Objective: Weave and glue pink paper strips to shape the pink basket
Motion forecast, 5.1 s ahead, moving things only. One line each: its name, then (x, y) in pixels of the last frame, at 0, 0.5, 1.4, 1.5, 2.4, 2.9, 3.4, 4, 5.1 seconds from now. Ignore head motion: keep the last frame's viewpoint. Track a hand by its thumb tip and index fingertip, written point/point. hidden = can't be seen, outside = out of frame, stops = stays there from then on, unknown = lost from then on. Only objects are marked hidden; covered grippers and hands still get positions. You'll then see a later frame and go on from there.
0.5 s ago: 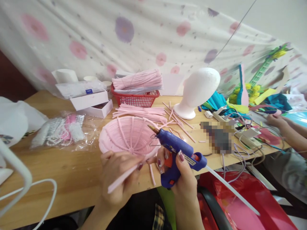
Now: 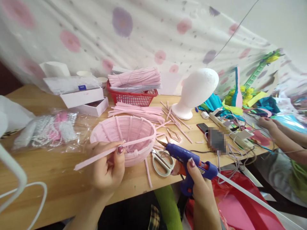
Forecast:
blue hot glue gun: (188, 161) (185, 156) (184, 155) (185, 155) (185, 161) (186, 160) (186, 161) (191, 156) (184, 161)
pink paper strip: (114, 149) (115, 149) (115, 147) (114, 147) (116, 147) (116, 147) (116, 147) (119, 145) (120, 147)
right hand: (184, 156)/(175, 175) (179, 151)/(177, 172) (179, 148)/(177, 173) (179, 149)/(177, 173) (180, 156)/(172, 175) (178, 155)/(176, 177) (175, 156)/(176, 175) (179, 151)/(178, 159) (176, 155)/(173, 177)

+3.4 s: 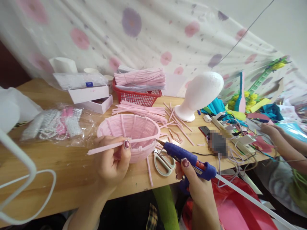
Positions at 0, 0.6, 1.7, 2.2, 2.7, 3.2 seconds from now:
blue hot glue gun: (189, 161) (194, 157) (187, 162) (185, 169) (178, 172) (178, 173)
right hand: (178, 156)/(178, 175) (182, 152)/(180, 159) (180, 155)/(175, 176) (178, 162)/(174, 185) (169, 169)/(168, 186) (168, 171)/(168, 187)

